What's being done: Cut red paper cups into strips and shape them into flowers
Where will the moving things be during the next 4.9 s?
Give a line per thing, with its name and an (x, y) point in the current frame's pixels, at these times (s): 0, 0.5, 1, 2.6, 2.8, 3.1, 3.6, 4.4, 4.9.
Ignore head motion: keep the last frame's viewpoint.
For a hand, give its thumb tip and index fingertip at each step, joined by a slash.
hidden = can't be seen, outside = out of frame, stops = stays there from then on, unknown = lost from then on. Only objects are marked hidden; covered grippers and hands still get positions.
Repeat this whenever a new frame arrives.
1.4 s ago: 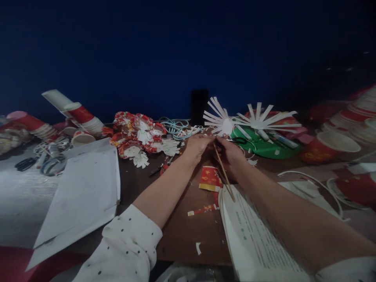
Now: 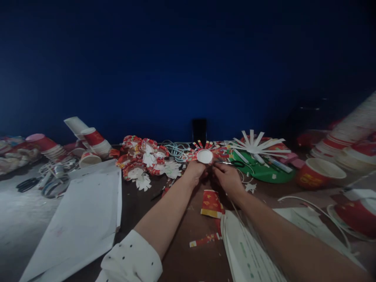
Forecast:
paper cup cut into radiating strips: (204, 156) (205, 156) (220, 153) (223, 155) stops
thin wooden stick: (230, 199) (232, 201) (229, 194) (228, 194) (228, 194) (230, 194) (228, 193) stops
right hand: (212, 167)/(209, 166) (213, 166)/(211, 163) (216, 160)/(216, 165) (212, 166)/(214, 162) stops

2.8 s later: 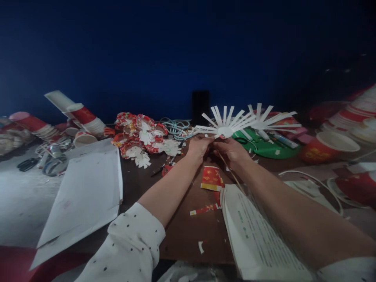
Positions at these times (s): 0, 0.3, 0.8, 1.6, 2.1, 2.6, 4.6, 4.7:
left hand: (215, 136)/(212, 137) (216, 135)/(213, 138) (215, 136)/(214, 137) (214, 140)/(213, 144) (215, 139)/(213, 144) (214, 136)/(210, 143) (216, 136)/(214, 138) (216, 135)/(214, 138)

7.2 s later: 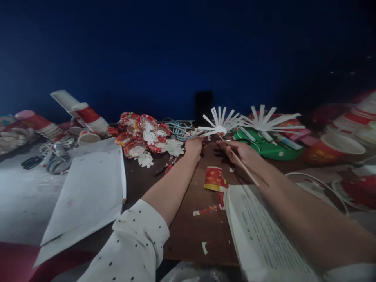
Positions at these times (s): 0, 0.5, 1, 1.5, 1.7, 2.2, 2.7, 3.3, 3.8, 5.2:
paper cup cut into radiating strips: (220, 130) (226, 136) (233, 134) (232, 134) (231, 133) (232, 134) (230, 134) (229, 133) (234, 133) (234, 134)
thin wooden stick: (239, 161) (235, 165) (234, 166) (234, 166) (235, 166) (234, 165) (234, 165) (232, 165) (234, 167) (233, 168)
left hand: (204, 135)/(206, 137) (212, 139)/(214, 139) (211, 139)/(212, 141) (211, 138)/(213, 140) (214, 138)/(212, 140) (216, 137)/(213, 139) (215, 138)/(215, 139) (214, 139)/(215, 141) (219, 141)/(219, 143) (220, 142)/(217, 143)
right hand: (224, 141)/(222, 135) (216, 144)/(217, 140) (217, 145)/(217, 140) (217, 145)/(217, 140) (218, 145)/(216, 139) (217, 144)/(216, 139) (216, 144)/(214, 139) (218, 145)/(214, 138) (222, 139)/(221, 141) (223, 141)/(220, 144)

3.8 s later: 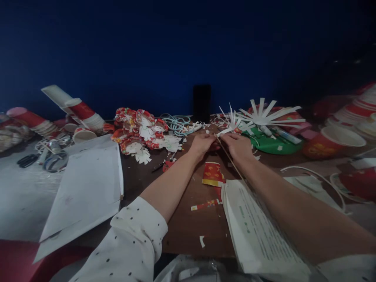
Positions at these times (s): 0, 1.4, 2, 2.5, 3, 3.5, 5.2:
right hand: (220, 134)/(219, 136) (221, 136)/(219, 140) (221, 136)/(218, 139) (217, 139)/(213, 142) (210, 144)/(208, 142) (215, 143)/(213, 136) (219, 138)/(216, 142)

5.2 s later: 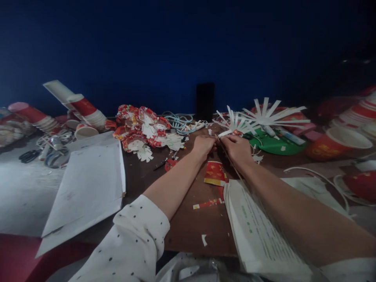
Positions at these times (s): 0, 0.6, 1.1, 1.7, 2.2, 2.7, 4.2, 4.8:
paper cup cut into radiating strips: (235, 130) (233, 127) (237, 125) (235, 125) (234, 126) (233, 123) (231, 123) (231, 127)
right hand: (222, 138)/(219, 141) (220, 137)/(217, 137) (223, 134)/(222, 138) (222, 133)/(220, 139) (218, 137)/(215, 135) (220, 134)/(217, 133) (218, 134)/(217, 136) (217, 138)/(216, 139)

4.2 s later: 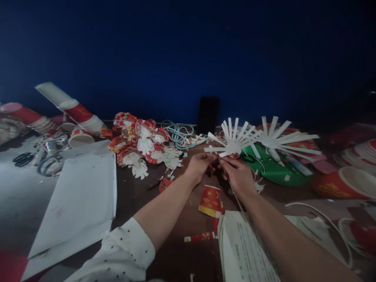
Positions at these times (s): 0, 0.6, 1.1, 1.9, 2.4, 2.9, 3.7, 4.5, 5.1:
paper cup cut into radiating strips: (233, 147) (233, 151) (232, 152) (233, 151) (228, 153) stops
right hand: (219, 159)/(217, 158) (217, 162)/(215, 160) (216, 164)/(215, 158) (218, 162)/(217, 160) (217, 164)/(216, 171) (217, 164)/(219, 163) (218, 166)/(221, 162) stops

